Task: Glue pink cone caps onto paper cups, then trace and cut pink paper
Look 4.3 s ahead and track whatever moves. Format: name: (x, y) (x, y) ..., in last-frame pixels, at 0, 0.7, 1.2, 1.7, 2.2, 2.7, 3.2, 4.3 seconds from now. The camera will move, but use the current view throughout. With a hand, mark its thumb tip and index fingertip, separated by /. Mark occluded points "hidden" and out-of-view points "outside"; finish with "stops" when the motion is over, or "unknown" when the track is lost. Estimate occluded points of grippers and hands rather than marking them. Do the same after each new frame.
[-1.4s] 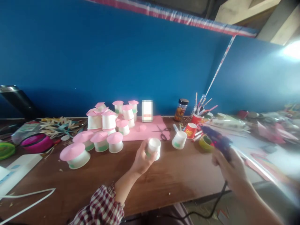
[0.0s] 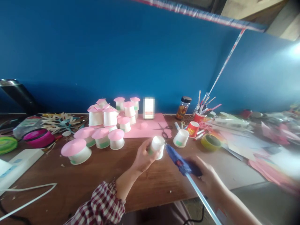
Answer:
blue hot glue gun: (180, 162) (186, 158) (189, 154) (190, 153) (190, 153) (190, 153) (190, 153) (189, 157)
right hand: (187, 172)/(184, 162) (189, 169)/(189, 162) (194, 166)/(195, 166) (194, 165)/(197, 171) (194, 164)/(197, 169) (194, 163)/(195, 169) (193, 163)/(195, 169) (192, 169)/(190, 164)

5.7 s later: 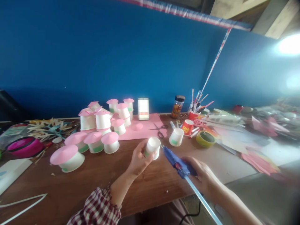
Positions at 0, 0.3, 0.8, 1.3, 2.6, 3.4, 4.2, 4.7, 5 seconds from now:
blue hot glue gun: (177, 164) (176, 164) (176, 166) (216, 139) (213, 139) stops
white paper cup with green print: (153, 148) (152, 148) (152, 148) (151, 146) (133, 142) (137, 145) (140, 150) (137, 155) (140, 156)
pink paper cone cap: (139, 126) (139, 126) (139, 126) (139, 126) (137, 125) (148, 129) (149, 137) (149, 143) (150, 144)
left hand: (156, 152)/(154, 140) (156, 152)/(154, 141) (155, 151)/(152, 140) (154, 150)/(150, 140) (136, 144)/(130, 137) (140, 146)/(137, 137) (135, 147)/(141, 142) (133, 152)/(140, 147) (137, 156)/(144, 147)
right hand: (185, 172)/(181, 161) (184, 173)/(179, 162) (186, 174)/(180, 163) (215, 147)/(217, 139) (135, 126)/(136, 127) (152, 125)/(149, 127) (151, 132)/(151, 125) (153, 135)/(151, 136) (154, 137)/(156, 139)

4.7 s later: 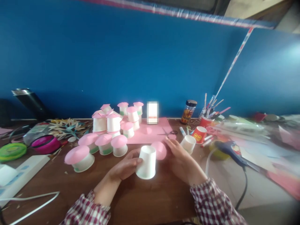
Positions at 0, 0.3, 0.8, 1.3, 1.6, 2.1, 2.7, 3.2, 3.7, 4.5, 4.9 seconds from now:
white paper cup with green print: (147, 162) (150, 163) (152, 156) (152, 159) stops
pink paper cone cap: (159, 151) (161, 151) (157, 146) (153, 151) (152, 152) stops
left hand: (143, 160)/(150, 154) (147, 164)/(153, 154) (154, 161)/(151, 147) (155, 162)/(152, 147) (155, 162)/(151, 147) (155, 161)/(150, 145) (154, 164)/(150, 144) (155, 151)/(145, 140) (157, 153)/(147, 142) (155, 162)/(149, 143) (154, 163)/(152, 147)
right hand: (164, 142)/(161, 143) (165, 144)/(166, 146) (162, 143)/(161, 144) (158, 145)/(158, 148) (158, 145)/(159, 149) (157, 145)/(159, 150) (157, 146)/(158, 148) stops

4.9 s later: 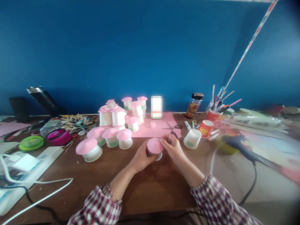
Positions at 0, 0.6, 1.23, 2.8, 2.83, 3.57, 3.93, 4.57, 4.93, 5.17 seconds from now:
white paper cup with green print: (155, 153) (151, 157) (113, 156) (107, 154) stops
pink paper cone cap: (155, 146) (150, 149) (111, 149) (104, 147) stops
white paper cup with green print: (193, 139) (193, 139) (193, 139) (193, 139) (193, 139) (193, 139) (198, 138) (201, 133) (170, 141) (163, 143)
left hand: (158, 155)/(156, 140) (155, 158)/(150, 144) (117, 156)/(106, 148) (151, 152)/(153, 144) (153, 148)/(154, 139) (157, 144)/(156, 136) (158, 145)/(157, 137) (161, 149)/(163, 146) (170, 158)/(167, 141) (168, 157)/(161, 138)
right hand: (161, 139)/(162, 140) (163, 136)/(165, 140) (162, 138)/(163, 140) (159, 149)/(155, 148) (158, 147)/(154, 147) (193, 133)/(192, 129) (197, 133)/(199, 124) (205, 127)/(208, 120) (185, 136)/(178, 138) (173, 140)/(165, 141)

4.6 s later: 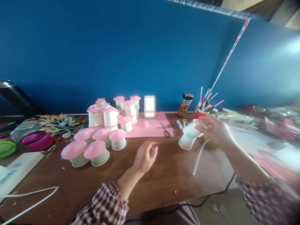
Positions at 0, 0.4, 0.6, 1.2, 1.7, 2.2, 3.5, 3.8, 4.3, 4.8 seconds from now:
blue hot glue gun: (224, 140) (224, 140) (224, 140) (224, 140) (224, 140) (224, 140) (197, 150) (194, 150) (191, 151) (193, 151)
white paper cup with green print: (193, 131) (165, 140) (158, 142) (157, 143) (161, 149) (162, 150) (160, 149) stops
left hand: (156, 147)/(158, 145) (166, 156)/(162, 140) (164, 155)/(156, 137) (162, 150)/(155, 135) (165, 157)/(160, 138) (164, 156)/(162, 140) (164, 153)/(162, 142) stops
right hand: (196, 125)/(198, 119) (179, 134)/(173, 136) (168, 139)/(160, 140) (165, 143)/(160, 143) (166, 147)/(166, 137) (196, 147)/(197, 138) (195, 159)/(187, 157) (190, 162)/(187, 162) (188, 160)/(191, 167) (189, 160)/(193, 166)

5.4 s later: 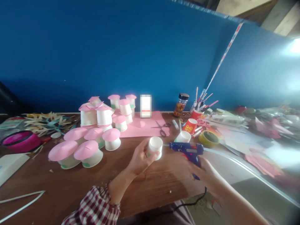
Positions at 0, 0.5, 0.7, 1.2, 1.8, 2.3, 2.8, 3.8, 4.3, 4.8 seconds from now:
blue hot glue gun: (187, 150) (188, 150) (188, 150) (188, 150) (193, 150) (232, 139) (222, 138) (213, 138) stops
white paper cup with green print: (154, 148) (154, 148) (154, 148) (155, 148) (154, 148) (155, 147) (155, 148) (139, 140) stops
left hand: (159, 153)/(157, 141) (159, 152)/(156, 141) (159, 153)/(157, 141) (159, 152)/(157, 141) (159, 152)/(157, 141) (159, 152)/(156, 141) (159, 152)/(156, 142) (143, 141)/(135, 134) (143, 141)/(136, 135) (143, 141)/(137, 135)
right hand: (183, 160)/(189, 166) (183, 159)/(189, 166) (183, 160)/(189, 165) (183, 160)/(188, 166) (191, 160)/(185, 158) (225, 146)/(226, 153) (222, 145)/(226, 135) (140, 121)/(142, 121) (140, 124)/(141, 123) (146, 122)/(145, 121)

